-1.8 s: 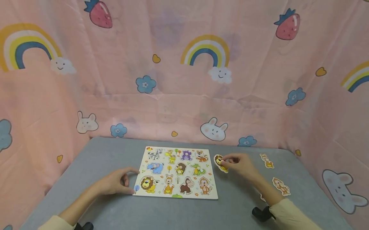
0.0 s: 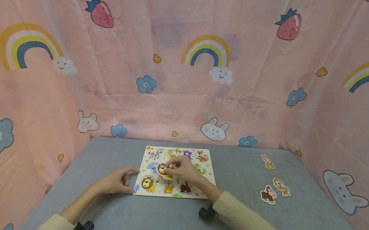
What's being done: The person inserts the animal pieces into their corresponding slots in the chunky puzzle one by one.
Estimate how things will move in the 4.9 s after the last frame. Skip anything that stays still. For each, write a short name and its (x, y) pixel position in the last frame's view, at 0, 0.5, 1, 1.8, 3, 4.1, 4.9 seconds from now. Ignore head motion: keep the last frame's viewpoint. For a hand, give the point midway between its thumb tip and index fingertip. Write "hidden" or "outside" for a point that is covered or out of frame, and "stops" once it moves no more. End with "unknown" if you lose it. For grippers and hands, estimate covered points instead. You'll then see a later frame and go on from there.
lion puzzle piece: (164, 171) (156, 174) (149, 178) (148, 183) stops
right hand: (170, 169) (161, 174) (155, 176) (153, 180) (153, 182) (167, 168) (200, 164)

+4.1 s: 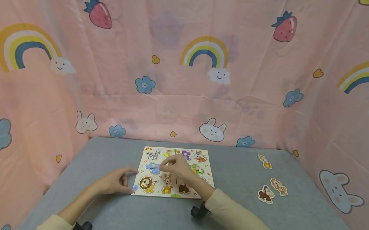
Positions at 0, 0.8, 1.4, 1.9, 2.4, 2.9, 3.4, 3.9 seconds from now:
right hand: (165, 168) (198, 164) (231, 162) (253, 160) (267, 159) stops

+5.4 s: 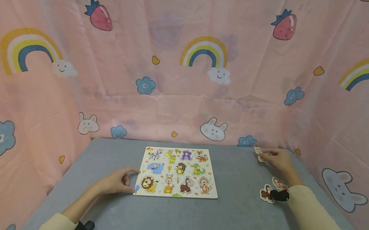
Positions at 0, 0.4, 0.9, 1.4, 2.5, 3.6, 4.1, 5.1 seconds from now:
kangaroo puzzle piece: (259, 154) (252, 155) (245, 159) (230, 162) (206, 164) (177, 173) (171, 180) (168, 185)
right hand: (264, 152) (257, 154) (248, 158) (234, 162) (210, 164) (180, 171) (175, 178) (172, 183)

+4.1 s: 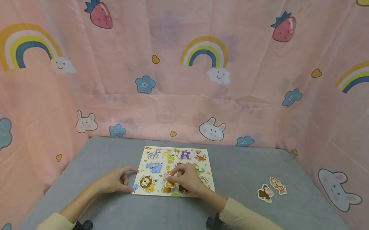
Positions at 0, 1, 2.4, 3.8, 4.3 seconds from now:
right hand: (174, 177) (171, 183) (171, 182) (217, 169) (242, 163)

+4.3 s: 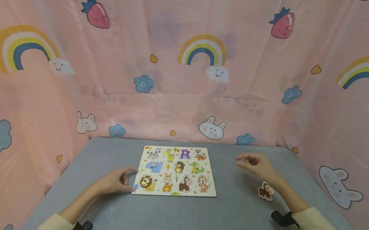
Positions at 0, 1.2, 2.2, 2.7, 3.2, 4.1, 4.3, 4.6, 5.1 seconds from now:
dark brown gorilla puzzle piece: (265, 191) (265, 191) (265, 192) (264, 190) (250, 177) (228, 167) (221, 169) (212, 172) (201, 176)
right hand: (242, 161) (269, 182) (271, 189) (268, 188) (256, 176) (233, 165) (227, 168) (217, 171) (206, 174)

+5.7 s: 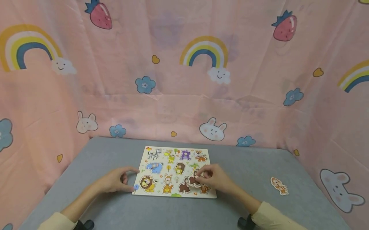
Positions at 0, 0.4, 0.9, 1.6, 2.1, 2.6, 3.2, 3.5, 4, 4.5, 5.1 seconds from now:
dark brown gorilla puzzle piece: (195, 180) (189, 182) (186, 185) stops
right hand: (201, 178) (195, 179) (192, 181) (192, 184) (191, 184) (192, 185) (201, 177) (211, 175) (227, 173) (248, 176) (275, 179)

